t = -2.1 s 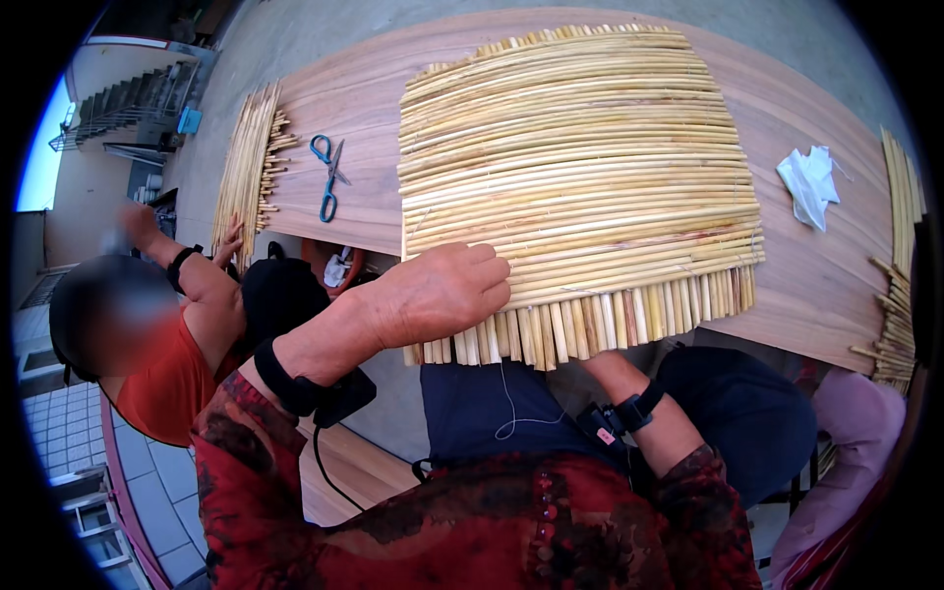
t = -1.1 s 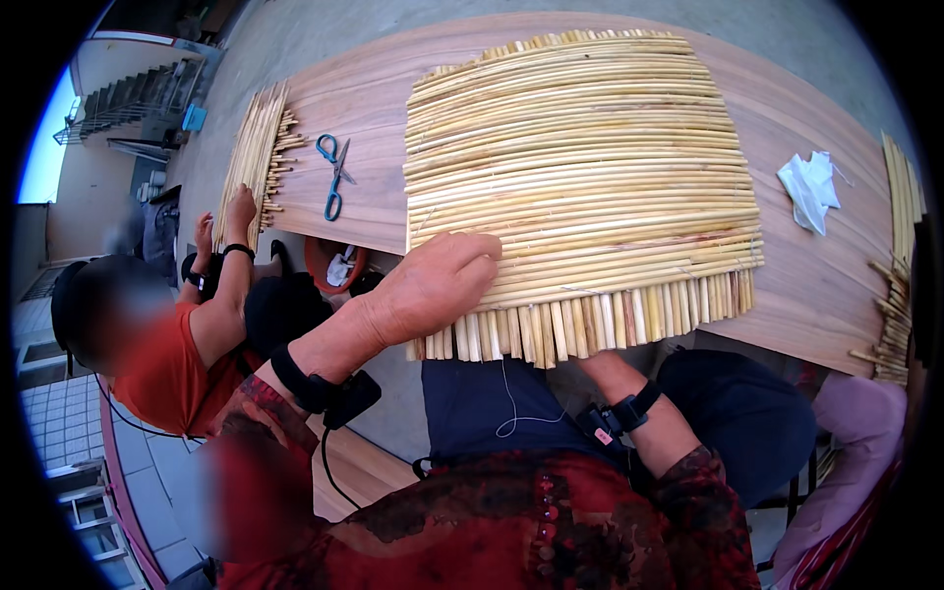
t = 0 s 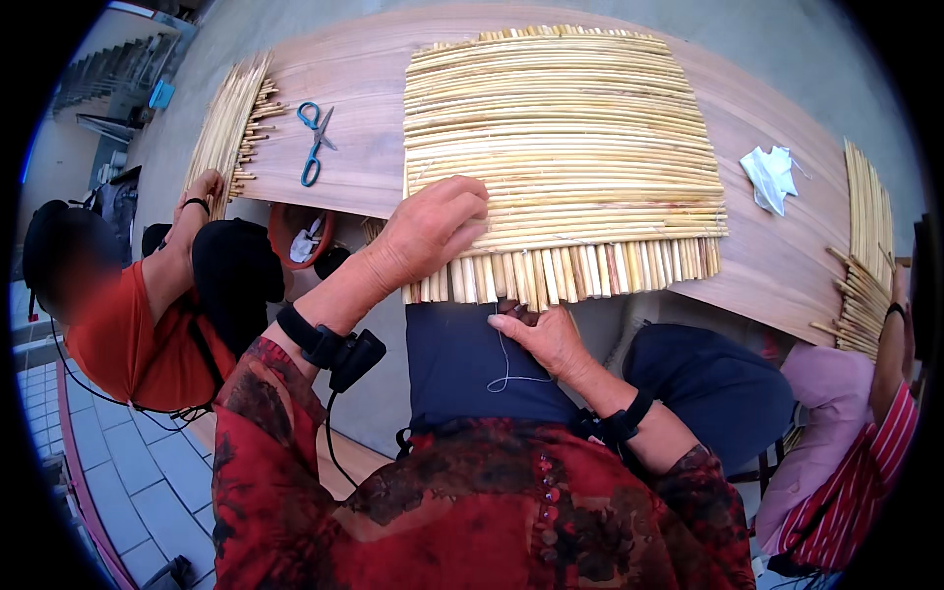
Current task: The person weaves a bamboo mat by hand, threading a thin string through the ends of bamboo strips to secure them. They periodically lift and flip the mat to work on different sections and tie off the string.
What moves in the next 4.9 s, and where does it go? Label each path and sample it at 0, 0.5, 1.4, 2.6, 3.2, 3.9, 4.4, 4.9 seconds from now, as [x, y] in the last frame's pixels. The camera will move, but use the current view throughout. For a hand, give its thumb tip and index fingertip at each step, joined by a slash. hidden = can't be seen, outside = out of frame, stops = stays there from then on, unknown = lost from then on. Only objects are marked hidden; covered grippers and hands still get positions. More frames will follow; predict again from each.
woven bamboo mat: [561, 159] [564, 151] [565, 151] [561, 150] [559, 149] [517, 139] [502, 135] [494, 138]
left hand: [478, 228]/[480, 213] [470, 219]/[479, 206] [482, 237]/[486, 225] [475, 229]/[479, 225] [472, 230]/[472, 223] [454, 223]/[461, 193] [464, 236]/[473, 212] [469, 238]/[476, 216]
right hand: [493, 321]/[504, 310] [528, 309]/[523, 305] [534, 308]/[529, 288] [526, 315]/[520, 294] [528, 352]/[523, 337] [505, 242]/[511, 234] [513, 238]/[518, 232] [530, 236]/[530, 226]

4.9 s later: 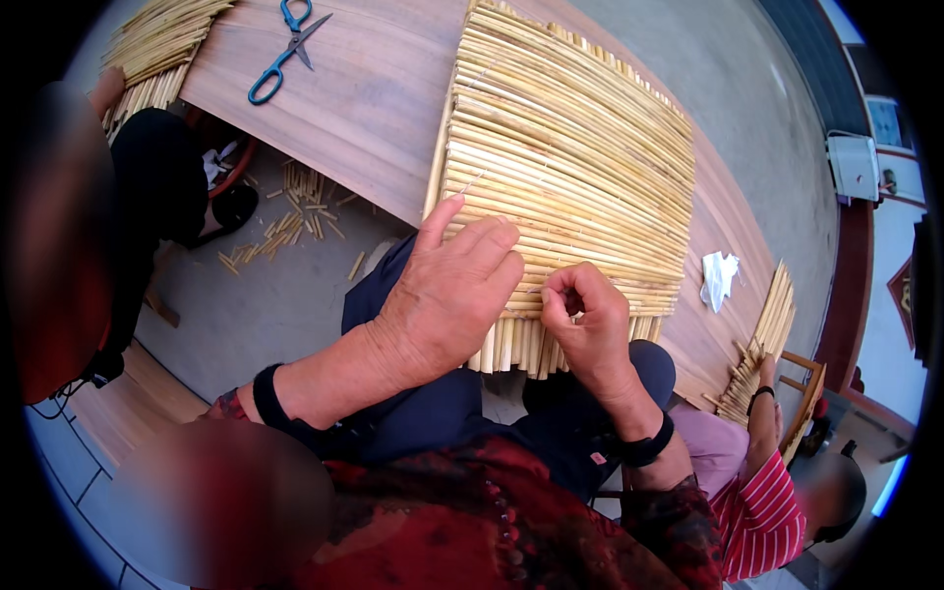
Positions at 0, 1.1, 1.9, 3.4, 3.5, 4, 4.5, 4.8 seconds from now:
woven bamboo mat: [572, 184] [572, 188] [582, 192] [596, 204] stops
right hand: [545, 293]/[554, 287] [544, 301]/[544, 292] [532, 298]/[541, 288] [535, 282]/[536, 275] [544, 278]/[545, 272] [534, 289]/[534, 287] [527, 288]/[529, 281] [534, 279]/[536, 272]

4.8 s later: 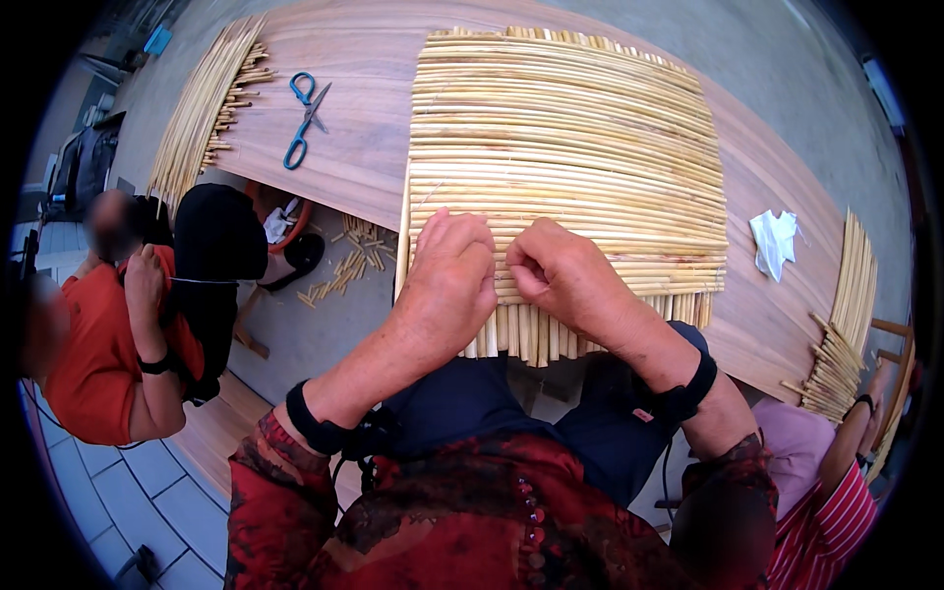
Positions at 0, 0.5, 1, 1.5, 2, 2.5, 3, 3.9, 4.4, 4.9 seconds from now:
woven bamboo mat: [566, 183] [564, 181] [557, 178] [555, 178] [552, 177] [552, 177] [550, 175] [546, 174] stops
right hand: [518, 270]/[520, 263] [510, 277]/[517, 274] [527, 270]/[532, 266] [512, 280]/[518, 276] [530, 272]/[534, 268] [512, 282]/[512, 275] [544, 252]/[543, 240] [517, 276]/[523, 274] [521, 289]/[524, 282] [557, 280]/[560, 268]

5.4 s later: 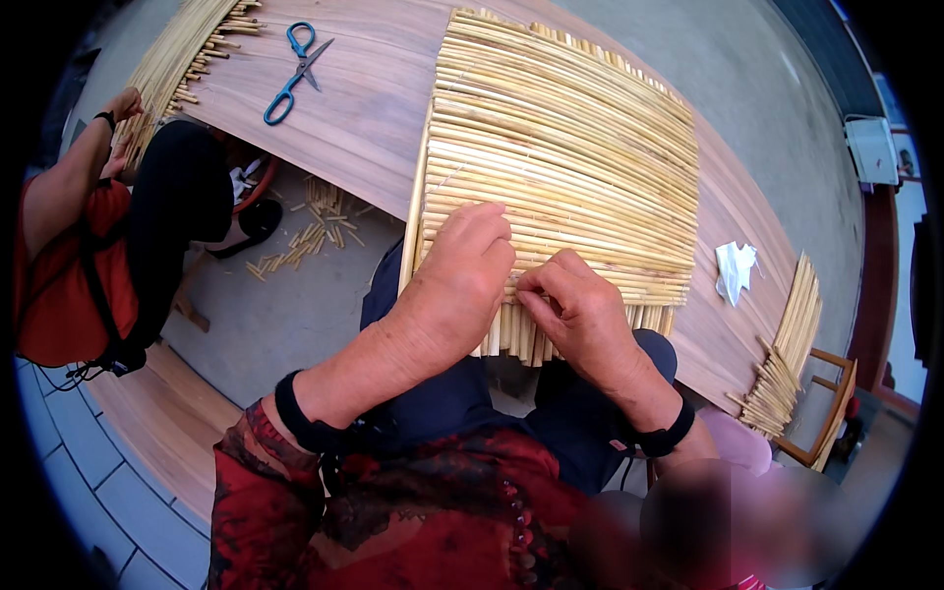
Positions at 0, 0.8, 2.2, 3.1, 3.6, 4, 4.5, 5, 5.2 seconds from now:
left hand: [495, 272]/[502, 264] [476, 280]/[489, 270] [480, 282]/[490, 272] stops
right hand: [531, 292]/[536, 286] [523, 275]/[527, 274] [532, 288]/[537, 280] [545, 260]/[549, 257] [534, 287]/[533, 283] [548, 278]/[553, 267] [530, 276]/[535, 272] [539, 290]/[540, 281] [539, 282]/[538, 277]

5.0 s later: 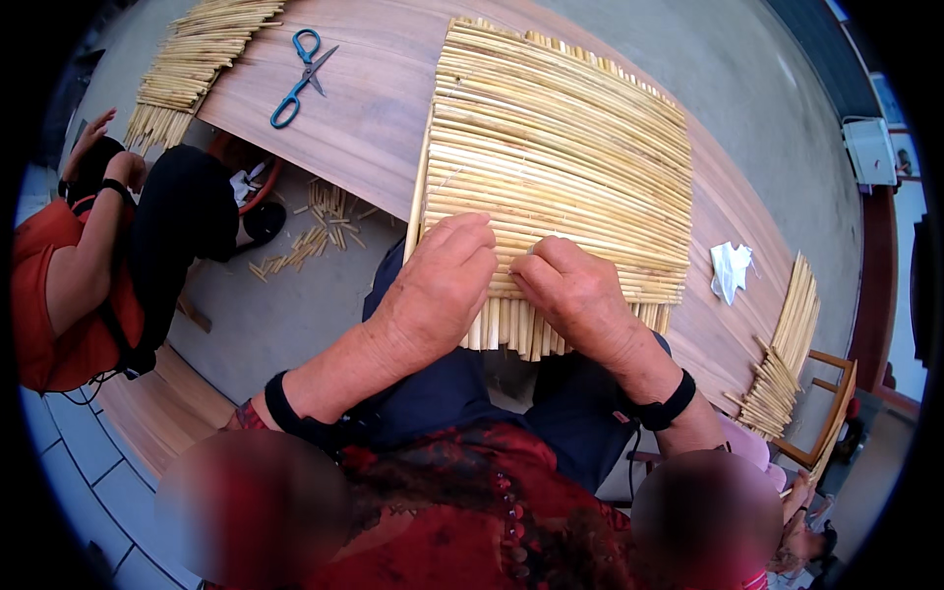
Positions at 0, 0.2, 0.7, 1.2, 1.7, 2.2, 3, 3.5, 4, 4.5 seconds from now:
woven bamboo mat: [561, 180] [564, 180] [575, 186] [577, 189] [584, 192] [587, 193] [590, 194] [585, 194] [584, 193] [594, 197]
left hand: [481, 275]/[491, 262] [481, 275]/[492, 260] [487, 275]/[491, 266] [498, 269]/[501, 262] [489, 258]/[493, 256] [495, 259]/[498, 253] [478, 255]/[483, 249] [485, 259]/[488, 255] stops
right hand: [534, 285]/[535, 275] [534, 276]/[533, 271] [528, 280]/[533, 274] [522, 267]/[532, 262] [522, 261]/[527, 258] [517, 262]/[526, 257] [511, 270]/[512, 261] [536, 239]/[539, 235] [557, 262]/[560, 259] [531, 284]/[535, 276]

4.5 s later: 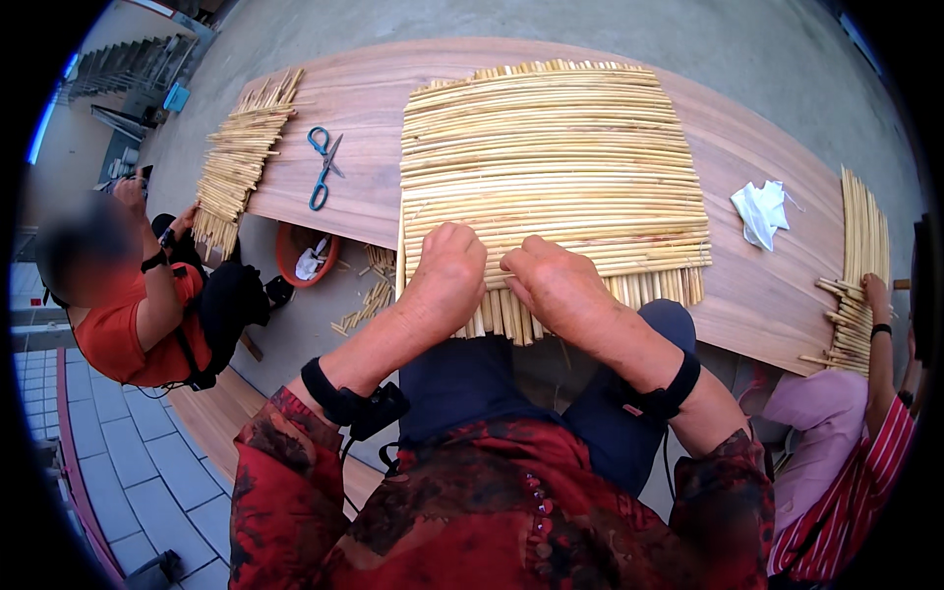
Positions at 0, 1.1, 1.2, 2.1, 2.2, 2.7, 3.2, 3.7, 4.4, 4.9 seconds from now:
woven bamboo mat: [552, 187] [522, 189] [520, 188] [520, 190] [527, 190] [530, 191] [529, 198] [529, 192] [544, 195] [548, 192]
left hand: [473, 269]/[477, 260] [464, 265]/[462, 257] [465, 269]/[463, 262] [476, 275]/[471, 266] [485, 270]/[480, 263] [471, 257]/[467, 254] [448, 240]/[455, 232] [449, 249]/[452, 239] [457, 251]/[460, 244] [465, 263]/[464, 256]
right hand: [515, 281]/[519, 273] [522, 242]/[526, 238] [533, 238]/[533, 235] [520, 241]/[519, 236] [523, 254]/[523, 246] [514, 346]/[511, 339] [511, 336]/[511, 309] [515, 328]/[511, 299] [519, 324]/[513, 296] [532, 325]/[524, 300]

